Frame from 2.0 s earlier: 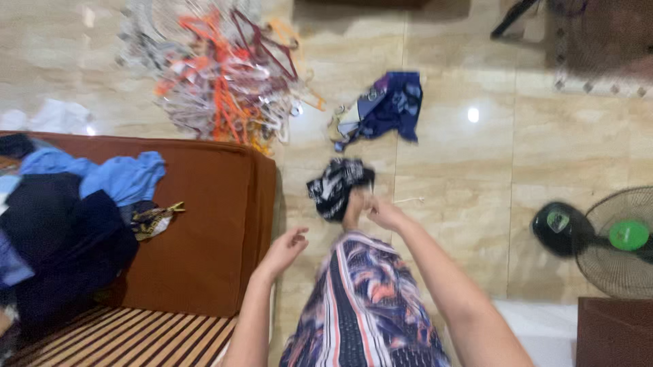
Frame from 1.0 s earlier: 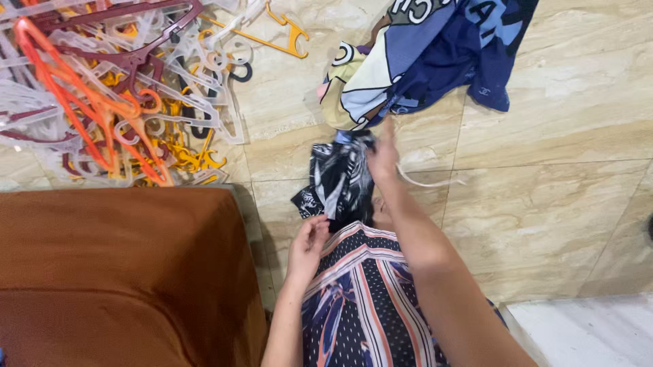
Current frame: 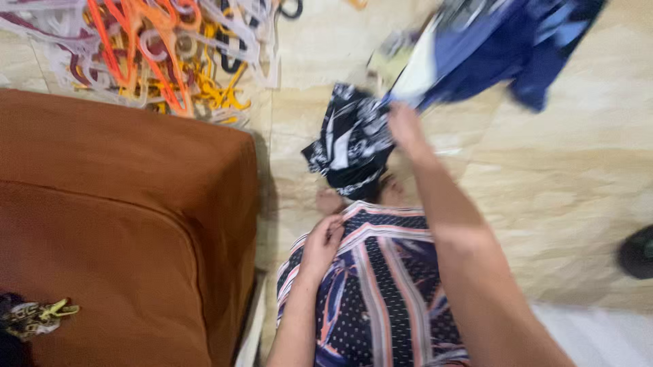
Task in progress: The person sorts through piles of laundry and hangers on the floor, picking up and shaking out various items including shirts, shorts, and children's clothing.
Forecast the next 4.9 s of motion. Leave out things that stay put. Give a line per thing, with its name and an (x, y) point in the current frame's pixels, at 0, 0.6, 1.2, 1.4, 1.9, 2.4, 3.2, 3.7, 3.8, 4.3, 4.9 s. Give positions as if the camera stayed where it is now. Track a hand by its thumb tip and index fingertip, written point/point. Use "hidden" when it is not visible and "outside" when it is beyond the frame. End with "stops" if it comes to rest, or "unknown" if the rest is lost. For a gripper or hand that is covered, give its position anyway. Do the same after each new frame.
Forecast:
black and white printed shorts: (350, 141) outside outside outside hidden hidden hidden hidden hidden hidden hidden
blue multicolor patterned shorts: (480, 53) outside hidden hidden hidden hidden hidden hidden hidden hidden hidden
left hand: (342, 229)/(339, 217) outside unknown
right hand: (396, 116)/(397, 113) outside unknown

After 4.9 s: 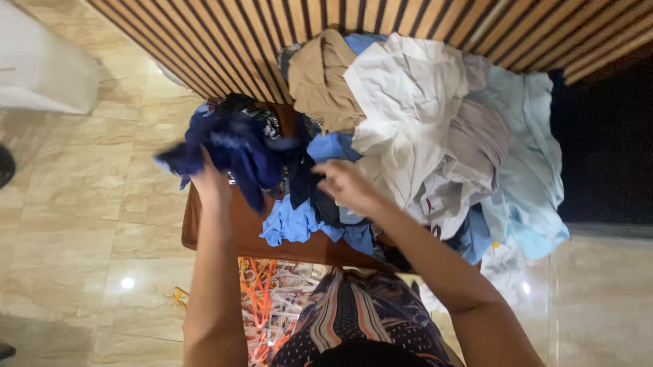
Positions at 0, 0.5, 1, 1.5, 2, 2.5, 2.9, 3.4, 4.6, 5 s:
navy patterned shirt: (233, 148) (224, 137) stops
cream white shirt: (400, 107) (366, 140) (255, 230) (217, 300) (253, 324) (233, 296) (261, 297) (242, 274) (220, 310) (235, 269)
left hand: (211, 147)/(201, 136) (339, 226)/(326, 176) (178, 254)/(198, 243) (170, 301)/(187, 287) (219, 307)/(234, 299) (195, 322)/(210, 306) (216, 270)/(214, 262) (227, 293)/(190, 292) (158, 316)/(136, 317) (219, 298)/(212, 290)
right hand: (318, 189)/(315, 169) (359, 144)/(355, 127) (240, 297)/(227, 264) (208, 281)/(203, 274) (215, 297)/(215, 293) (252, 222)/(236, 223) (249, 260)/(235, 263) (206, 281)/(190, 280) (221, 243)/(195, 240) (207, 223)/(196, 206)

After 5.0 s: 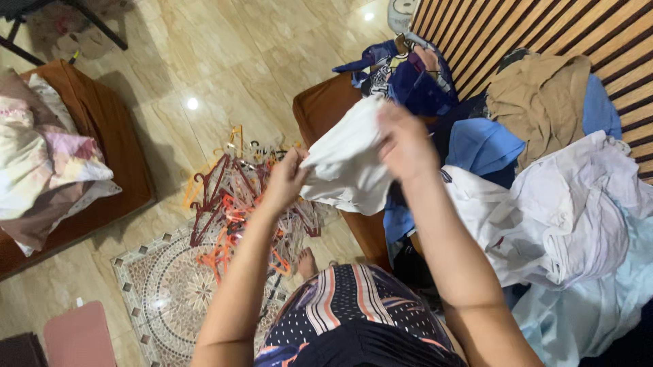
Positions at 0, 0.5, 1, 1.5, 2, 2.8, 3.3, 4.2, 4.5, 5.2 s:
cream white shirt: (349, 163) (302, 189) (334, 184) (355, 185) (303, 205) (371, 152) (302, 223) (419, 115) stops
pale lavender shirt: (561, 212) (561, 212) (561, 212) (561, 212) (561, 212) (561, 212) (561, 212) (579, 212) (640, 205) (563, 128)
left hand: (312, 168)/(313, 159) (270, 116)/(272, 116) (317, 194)/(307, 171) (325, 211)/(321, 210) (305, 157)/(320, 161) (283, 205)/(284, 198) (294, 192)/(260, 150) (343, 210)/(350, 189) (391, 217)/(398, 193) (402, 195)/(395, 174)
right hand: (378, 115)/(384, 97) (325, 188)/(321, 178) (339, 140)/(321, 137) (379, 109)/(376, 94) (303, 186)/(298, 187) (463, 35)/(460, 34) (303, 180)/(301, 161) (517, 187)/(545, 185) (542, 174)/(532, 173) (587, 77)/(574, 55)

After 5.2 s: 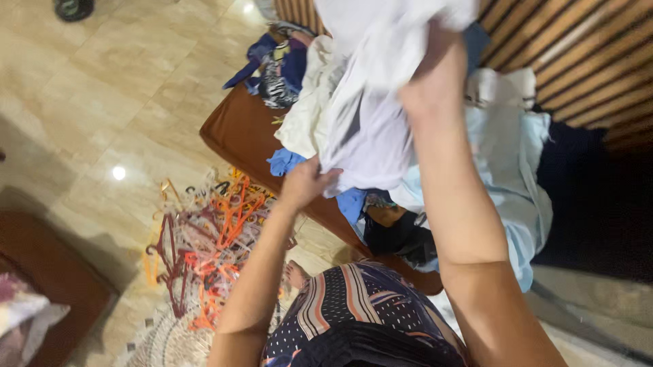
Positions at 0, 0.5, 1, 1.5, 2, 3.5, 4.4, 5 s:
pale lavender shirt: (377, 97) (240, 209) (191, 229) (259, 203) (273, 209) (267, 184) (297, 193) (333, 202)
left hand: (342, 178)/(330, 160) (198, 162)/(217, 160) (163, 182)/(187, 177) (224, 202)/(238, 199) (249, 200)/(258, 201) (299, 192)/(271, 179) (344, 200)/(355, 188) (329, 213)/(332, 203)
right hand: (437, 11)/outside (267, 212)/(230, 187) (251, 216)/(246, 219) (278, 160)/(275, 165) (292, 152)/(290, 159) (280, 153)/(272, 149) (292, 145)/(284, 142) (293, 160)/(286, 158)

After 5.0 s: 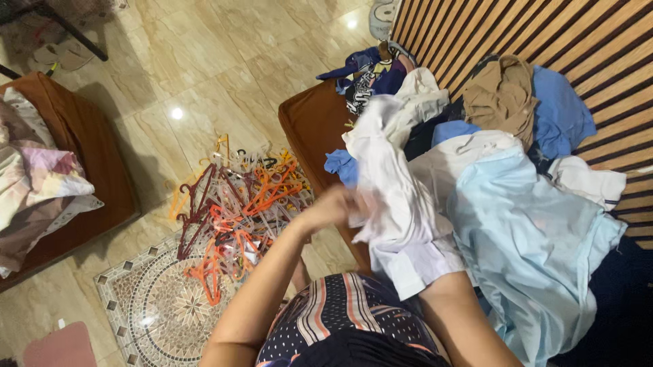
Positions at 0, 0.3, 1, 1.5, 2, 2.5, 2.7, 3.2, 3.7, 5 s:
pale lavender shirt: (398, 199) (377, 164) (400, 189) (371, 214) (344, 176) (297, 184) (309, 182) (355, 189) (304, 202) (292, 194)
left hand: (363, 215)/(370, 208) (379, 237)/(370, 227) (374, 226)/(381, 207) (336, 189)/(334, 173) (333, 198)/(325, 161) (313, 176)/(306, 154) (318, 174)/(305, 157) (344, 205)/(351, 193) (300, 152)/(312, 153) (241, 158)/(224, 147)
right hand: (348, 155)/(342, 150) (377, 170)/(371, 166) (372, 137)/(365, 134) (326, 178)/(323, 177) (325, 158)/(327, 103) (307, 169)/(307, 131) (314, 156)/(309, 115) (347, 147)/(335, 111) (357, 163)/(364, 167) (325, 145)/(321, 143)

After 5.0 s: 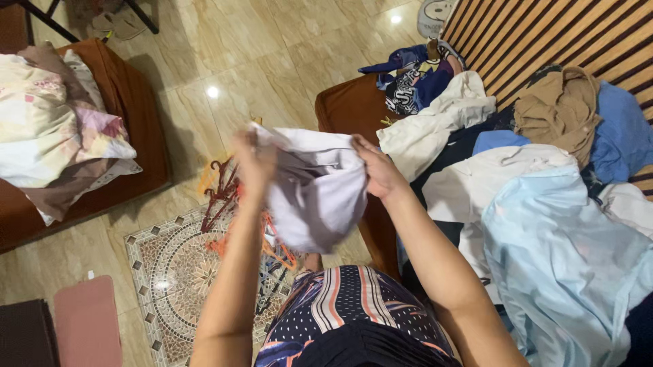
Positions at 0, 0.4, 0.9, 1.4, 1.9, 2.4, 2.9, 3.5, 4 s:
pale lavender shirt: (314, 189) (354, 200) (385, 187) (359, 201) (358, 187) (389, 201) (366, 204) (542, 99) (599, 108)
pale blue shirt: (566, 255) (566, 255) (566, 255) (566, 255) (566, 255) (566, 255) (566, 255) (566, 255) (601, 284)
left hand: (269, 147)/(254, 133) (347, 211)/(352, 192) (350, 211)/(354, 205) (335, 167)/(340, 141) (345, 185)/(351, 145) (342, 220)/(344, 178) (322, 185)/(327, 174) (337, 185)/(337, 155) (381, 207)/(393, 189)
right hand: (354, 144)/(350, 142) (343, 148)/(339, 149) (391, 124)/(388, 121) (350, 170)/(348, 160) (340, 152)/(335, 137) (420, 124)/(406, 127) (358, 165)/(358, 160) (456, 91)/(479, 82) (521, 213)/(529, 199)

